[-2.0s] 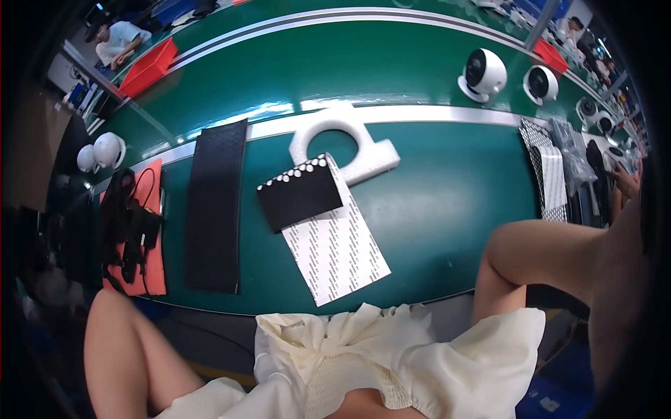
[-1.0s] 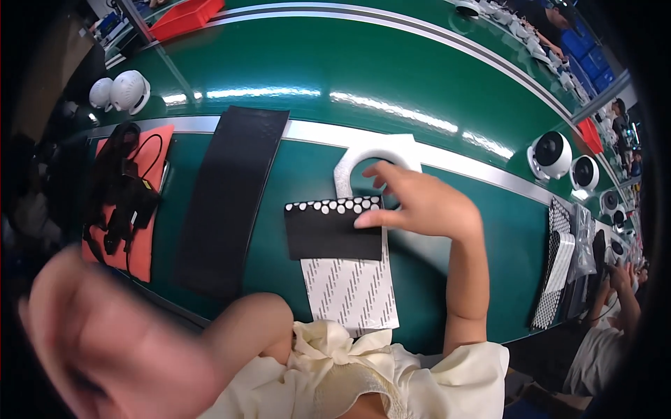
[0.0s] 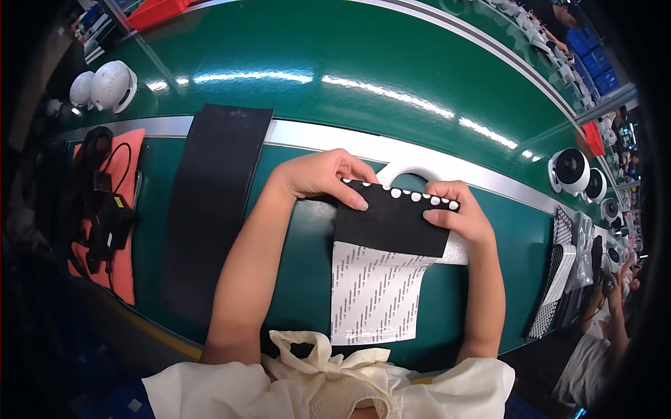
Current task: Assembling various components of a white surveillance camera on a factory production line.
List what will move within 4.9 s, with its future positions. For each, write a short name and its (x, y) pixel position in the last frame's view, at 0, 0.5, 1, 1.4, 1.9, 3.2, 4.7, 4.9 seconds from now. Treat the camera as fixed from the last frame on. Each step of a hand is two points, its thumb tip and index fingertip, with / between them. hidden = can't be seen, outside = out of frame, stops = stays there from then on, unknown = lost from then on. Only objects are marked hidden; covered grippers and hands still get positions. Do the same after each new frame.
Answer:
black adhesive pad sheet with white backing: (393, 223) (389, 222) (389, 223) (385, 222) (385, 224) (381, 223) (402, 216) (408, 212)
left hand: (359, 213)/(377, 196) (360, 202)/(369, 203) (355, 210)/(371, 199) (353, 206)/(371, 196) (350, 211)/(371, 195) (358, 194)/(385, 178) (390, 185)/(407, 181) (390, 185)/(406, 181)
right hand: (426, 214)/(438, 215) (427, 229)/(434, 216) (425, 226)/(431, 210) (420, 222)/(426, 210) (420, 226)/(430, 211) (415, 225)/(409, 214) unknown

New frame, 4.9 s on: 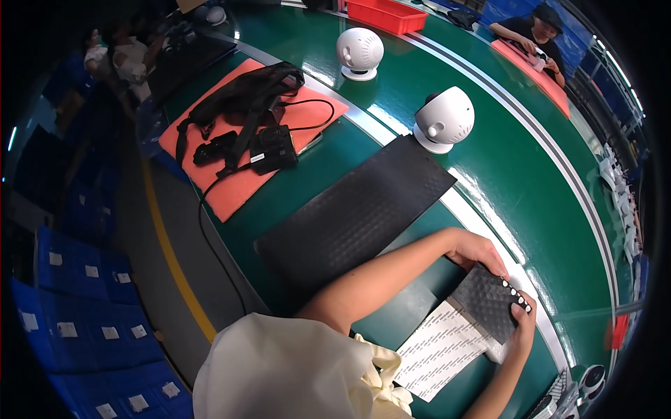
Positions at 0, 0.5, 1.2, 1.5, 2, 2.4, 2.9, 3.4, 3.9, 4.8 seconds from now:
black adhesive pad sheet with white backing: (488, 304) (486, 304) (496, 302) (490, 290) (482, 300) (475, 299) (471, 314) (465, 317) (483, 356) (515, 350)
white surveillance camera: (445, 118) (445, 118) (445, 118) (445, 118) (445, 118) (527, 186) (574, 211) (578, 285) (543, 314) (504, 304)
left hand: (500, 276)/(506, 280) (500, 278)/(506, 282) (487, 290)/(496, 288) (479, 283)/(491, 279) (467, 287)/(479, 283) (460, 287)/(466, 286) (457, 285)/(465, 291) (455, 285)/(463, 293) (473, 334)/(496, 336) (505, 348)/(502, 328)
right hand: (513, 309)/(517, 294) (513, 311)/(517, 296) (519, 314)/(529, 296) (527, 286)/(543, 265) (486, 230)/(478, 196) (488, 222)/(487, 219) (522, 203)/(523, 214) (571, 317)/(561, 306) (533, 329)/(519, 318) (527, 357)/(545, 344)

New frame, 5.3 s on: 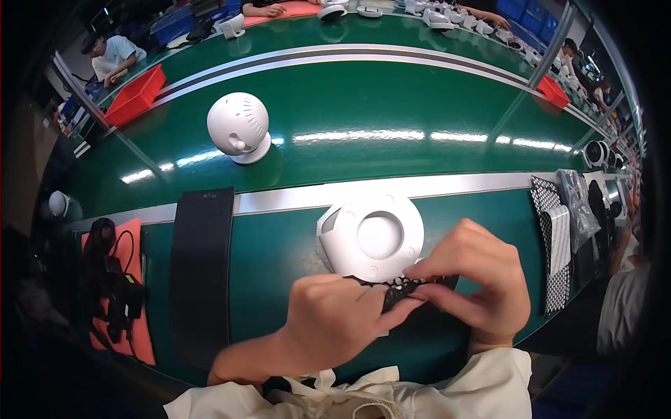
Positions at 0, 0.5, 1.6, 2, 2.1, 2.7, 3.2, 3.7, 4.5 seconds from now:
black adhesive pad sheet with white backing: (401, 294) (433, 299) (420, 320) (421, 319) (422, 319) (426, 318) (425, 318) (412, 320) (387, 322)
small round black pad: hidden hidden (355, 219) (355, 221) (356, 219) (357, 217) (356, 214) (302, 223) (302, 223)
small round black pad: hidden (461, 249) (347, 167) (351, 186) (355, 181) hidden hidden (350, 136) (367, 202)
left hand: (405, 305)/(367, 308) (431, 329)/(400, 314) (411, 336)/(396, 320) (413, 336)/(390, 320) (413, 334)/(390, 319) (411, 334)/(393, 315) (410, 333)/(394, 315) (401, 335)/(381, 317) (382, 337)/(359, 317)
right hand: (419, 295)/(419, 270) (461, 287)/(463, 222) (370, 217)/(347, 167) (374, 220)/(348, 182) (375, 217)/(351, 178) (369, 215)/(355, 196) (377, 219)/(365, 208) (363, 198)/(341, 154) (365, 198)/(363, 200)

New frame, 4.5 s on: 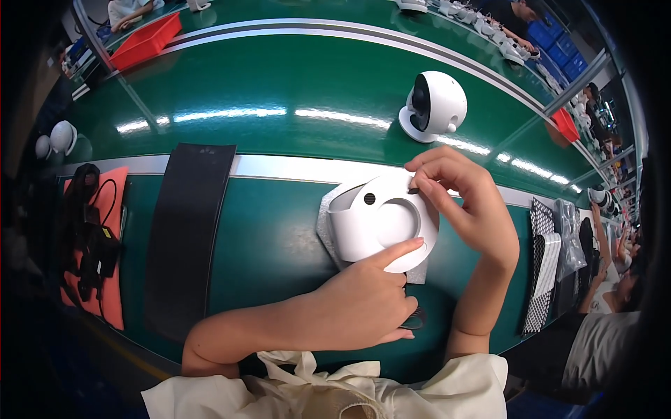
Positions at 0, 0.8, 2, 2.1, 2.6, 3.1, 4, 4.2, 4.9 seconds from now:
black adhesive pad sheet with white backing: (414, 319) (385, 318) (320, 234) (318, 238) (309, 250) (288, 253) (322, 300) (274, 291) (274, 282)
small round black pad: (413, 189) (391, 186) (347, 182) stops
small round black pad: hidden hidden hidden hidden hidden hidden (272, 245) (257, 237) (252, 244)
small round black pad: hidden hidden hidden hidden hidden hidden (301, 230) (272, 211) (251, 224)
left hand: (407, 335)/(384, 311) (377, 332)/(357, 307) (312, 238)/(326, 182) (311, 240)/(321, 198) (303, 228)/(298, 222) (303, 233)/(293, 218) (302, 315)/(292, 298) (295, 349)/(287, 344) (279, 321)/(273, 317)
right hand: (423, 183)/(418, 184) (384, 199)/(387, 191) (320, 262)/(345, 197) (320, 263)/(345, 205) (305, 257)/(347, 233) (285, 237)/(274, 210) (299, 255)/(306, 229) (295, 247)/(278, 207) (277, 247)/(259, 222)

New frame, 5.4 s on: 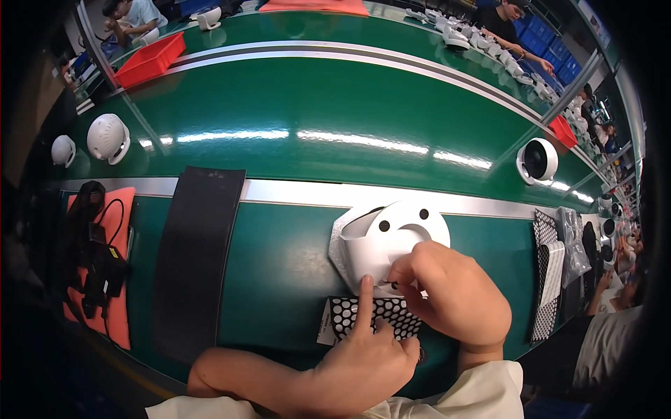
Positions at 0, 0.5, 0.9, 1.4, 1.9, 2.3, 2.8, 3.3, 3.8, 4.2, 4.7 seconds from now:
black adhesive pad sheet with white backing: (377, 318) (377, 322) (371, 320) (365, 319) (361, 318) (349, 318) (350, 317) (345, 317) (333, 323) (403, 311) (408, 299)
white surveillance camera: (394, 243) (394, 243) (394, 243) (394, 243) (394, 243) (394, 243) (394, 243) (356, 246) (377, 216) (411, 112) (432, 123)
small round black pad: (395, 285) (374, 284) (374, 284) (374, 284) (374, 284) (374, 284) (374, 284) (374, 284) hidden hidden hidden
small round black pad: (384, 283) (429, 266) (417, 271) (410, 271) (409, 267) (392, 271) (392, 271) (392, 271) hidden hidden hidden
left hand: (388, 355)/(380, 356) (389, 361)/(379, 357) (376, 362)/(364, 360) (369, 361)/(360, 356) (366, 356)/(357, 351) (355, 359)/(345, 358) (351, 359)/(341, 357) (348, 357)/(338, 356) (370, 364)/(360, 360) (407, 280)/(392, 286) (410, 267)/(403, 277)
right hand: (411, 285)/(407, 274) (441, 265)/(441, 257) (428, 270)/(421, 268) (418, 286)/(421, 278) (395, 327)/(410, 271) (416, 289)/(413, 274) (394, 267)/(427, 289) (349, 225)/(362, 215) (393, 247)/(401, 231) (410, 159)/(403, 151) (414, 163)/(414, 150)

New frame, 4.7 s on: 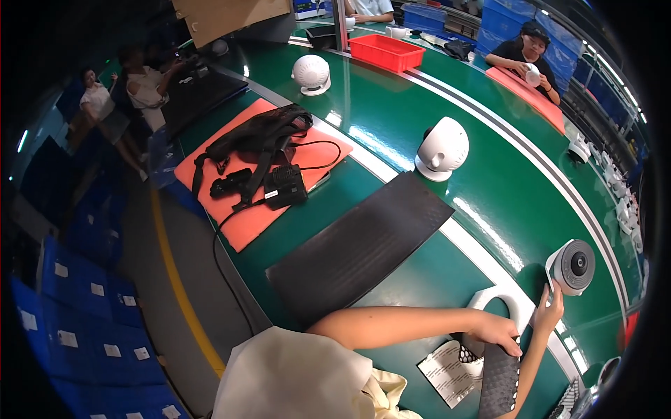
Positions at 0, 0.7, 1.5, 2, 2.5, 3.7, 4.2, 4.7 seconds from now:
black adhesive pad sheet with white backing: (499, 377) (501, 377) (498, 381) (485, 384) (475, 378) stops
white surveillance camera: (571, 267) (565, 276) (574, 289) (573, 305) stops
left hand: (519, 355)/(506, 361) (519, 355)/(506, 360) (518, 357)/(503, 360) (510, 360)/(491, 360) (493, 352)/(489, 355) (494, 345)/(486, 350) stops
right hand: (549, 290)/(554, 280) (545, 298)/(548, 291) (550, 305)/(555, 302) (529, 296)/(537, 285) (523, 295)/(536, 286) stops

